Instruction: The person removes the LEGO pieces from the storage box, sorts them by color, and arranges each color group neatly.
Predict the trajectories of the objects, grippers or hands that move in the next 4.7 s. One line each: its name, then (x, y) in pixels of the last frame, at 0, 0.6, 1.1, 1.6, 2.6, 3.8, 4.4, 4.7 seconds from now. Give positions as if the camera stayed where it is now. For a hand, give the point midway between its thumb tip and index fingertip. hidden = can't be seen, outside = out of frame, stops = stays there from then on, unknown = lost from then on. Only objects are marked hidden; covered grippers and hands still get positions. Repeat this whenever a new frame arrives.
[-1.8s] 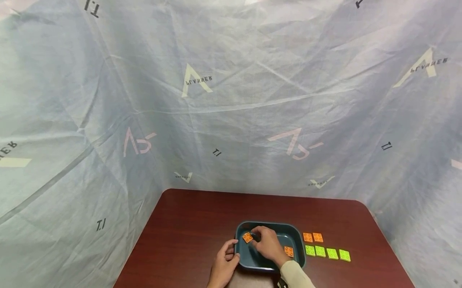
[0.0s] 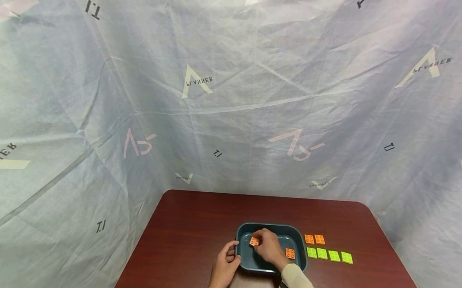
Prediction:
orange square LEGO piece: (254, 241) (256, 239) (262, 237) (266, 233) (290, 231) (317, 231) (327, 233) (330, 235)
right hand: (254, 242) (256, 240) (261, 237) (266, 235) (290, 232) (318, 231) (327, 234) (332, 236)

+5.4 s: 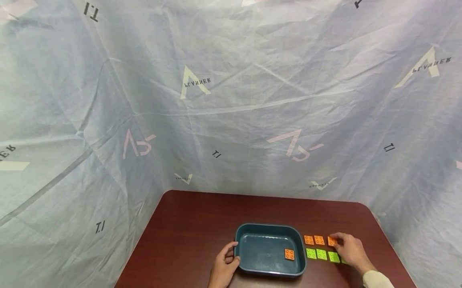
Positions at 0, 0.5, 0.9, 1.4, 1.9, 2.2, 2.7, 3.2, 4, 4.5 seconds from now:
orange square LEGO piece: (289, 254) (289, 254) (289, 254) (289, 254) (289, 254) (289, 254) (289, 254) (289, 254) (282, 257) (279, 256)
right hand: (334, 242) (334, 242) (333, 242) (329, 237) (318, 233) (309, 233) (296, 237) (283, 244) (280, 252) (277, 254)

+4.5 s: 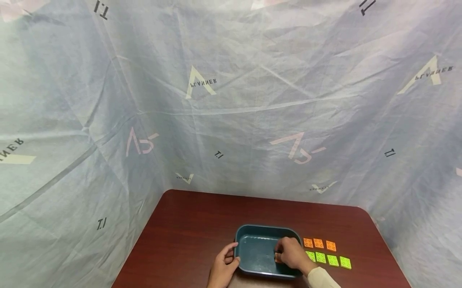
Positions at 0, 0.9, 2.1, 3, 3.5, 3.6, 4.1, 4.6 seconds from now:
orange square LEGO piece: (279, 258) (276, 256) (271, 252) (278, 243) (287, 238) (290, 238) (304, 236) (318, 235)
right hand: (276, 255) (274, 259) (270, 254) (278, 244) (287, 240) (290, 239) (304, 236) (319, 236)

